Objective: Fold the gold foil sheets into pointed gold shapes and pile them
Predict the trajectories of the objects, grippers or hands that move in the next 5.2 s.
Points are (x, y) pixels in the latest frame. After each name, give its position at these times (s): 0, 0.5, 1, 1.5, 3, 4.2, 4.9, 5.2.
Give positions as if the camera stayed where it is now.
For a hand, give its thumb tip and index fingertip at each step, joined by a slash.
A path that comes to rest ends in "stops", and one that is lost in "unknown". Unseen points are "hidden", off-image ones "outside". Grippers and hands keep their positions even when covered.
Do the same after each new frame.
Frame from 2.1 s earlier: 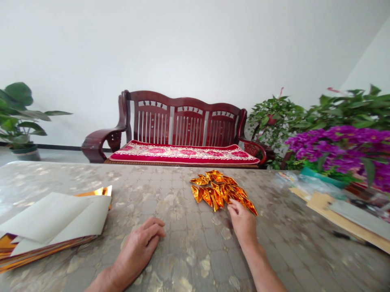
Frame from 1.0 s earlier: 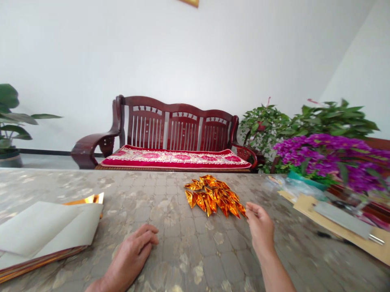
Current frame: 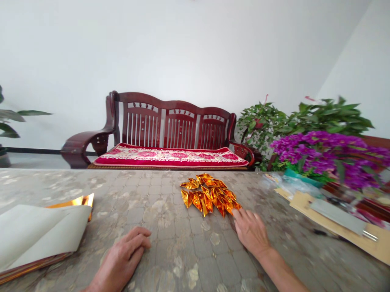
right hand: (239, 218)/(234, 215) (237, 212)/(235, 212) (233, 207)/(231, 207) (231, 205)/(227, 203) (251, 215)/(247, 209) (214, 224)/(207, 227) (195, 233)/(188, 235) (195, 234)/(188, 236)

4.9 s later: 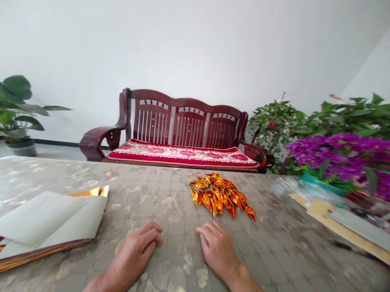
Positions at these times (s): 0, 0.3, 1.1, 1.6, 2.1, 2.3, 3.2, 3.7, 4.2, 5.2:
gold foil sheet with white back: (41, 217) (41, 217) (41, 217) (41, 217) (41, 217) (20, 218) (1, 223) (40, 225) (163, 236) (170, 230)
left hand: (153, 239)/(159, 248) (151, 238)/(159, 245) (80, 228)/(87, 220) (79, 232)/(84, 206) (77, 229)/(88, 210) (76, 227)/(83, 217) (51, 227)/(63, 218) (94, 222)/(95, 227) (168, 256)/(168, 256) (164, 245)/(161, 254)
right hand: (205, 232)/(198, 233) (204, 233)/(197, 235) (203, 234)/(196, 237) (202, 235)/(195, 239) (203, 234)/(195, 238) (202, 234)/(195, 237) (201, 235)/(195, 235) (202, 234)/(194, 236) (189, 253)/(179, 245) (191, 239)/(189, 241)

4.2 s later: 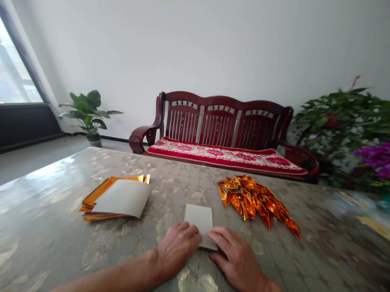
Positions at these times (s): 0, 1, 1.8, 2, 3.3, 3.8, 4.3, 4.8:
left hand: (198, 245)/(197, 245) (194, 234)/(191, 241) (193, 235)/(189, 242) (194, 235)/(188, 240) (192, 234)/(187, 241) (190, 235)/(185, 240) stops
right hand: (218, 248)/(209, 238) (220, 236)/(217, 237) (220, 236)/(221, 244) (219, 235)/(222, 243) (217, 232)/(221, 240) stops

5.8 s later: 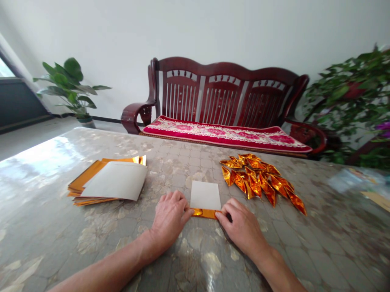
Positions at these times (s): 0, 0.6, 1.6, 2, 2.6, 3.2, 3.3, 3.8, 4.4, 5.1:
gold foil sheet with white back: (205, 200) (205, 200) (205, 199) (206, 199) (206, 200) (206, 201) (206, 201) (204, 199) (196, 192) (209, 189)
left hand: (193, 208)/(187, 214) (194, 209)/(187, 214) (192, 210)/(188, 211) (202, 222)/(206, 220) (197, 227)/(201, 224) (184, 227)/(196, 221) (183, 227)/(194, 222) (193, 208)/(189, 204) (195, 203)/(190, 188) (196, 203)/(204, 201)
right hand: (219, 211)/(226, 220) (219, 211)/(226, 219) (220, 212)/(226, 218) (219, 213)/(219, 212) (217, 224)/(210, 220) (233, 225)/(223, 227) (234, 224)/(223, 227) (229, 224)/(221, 226) (218, 218)/(209, 216) (208, 211)/(196, 207)

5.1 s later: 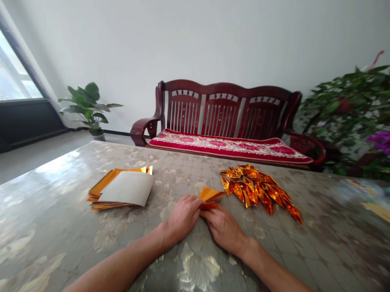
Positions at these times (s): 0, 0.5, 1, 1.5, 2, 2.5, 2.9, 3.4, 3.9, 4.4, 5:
gold foil sheet with white back: (209, 197) (207, 203) (206, 203) (206, 203) (205, 204) (207, 199) (201, 187) (202, 212) (203, 197) (208, 196) (208, 194)
left hand: (197, 210)/(204, 208) (200, 216)/(200, 215) (200, 212)/(200, 217) (197, 209)/(194, 214) (197, 211)/(192, 213) (194, 207)/(196, 207) (200, 200)/(198, 201) (208, 216)/(208, 216) (199, 208)/(198, 201) (203, 220)/(202, 211) (197, 209)/(202, 206)
right hand: (208, 218)/(197, 214) (220, 217)/(218, 215) (215, 216)/(214, 218) (216, 212)/(216, 215) (216, 211)/(219, 217) (219, 208)/(217, 210) (218, 206)/(220, 198) (210, 212)/(210, 215) (214, 209)/(213, 214) (214, 212)/(211, 211) (213, 207)/(209, 207)

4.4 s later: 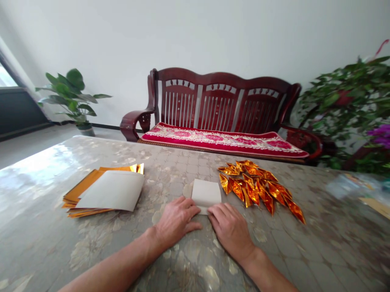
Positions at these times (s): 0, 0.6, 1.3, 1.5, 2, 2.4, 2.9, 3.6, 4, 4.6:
left hand: (201, 223)/(199, 213) (193, 211)/(199, 207) (190, 208)/(189, 209) (194, 206)/(192, 210) (194, 201)/(190, 206) stops
right hand: (212, 214)/(209, 213) (211, 208)/(207, 208) (211, 204)/(210, 208) (210, 205)/(210, 208) (211, 204)/(213, 208) (211, 203)/(214, 208) (211, 200)/(214, 207) (212, 201)/(215, 208) stops

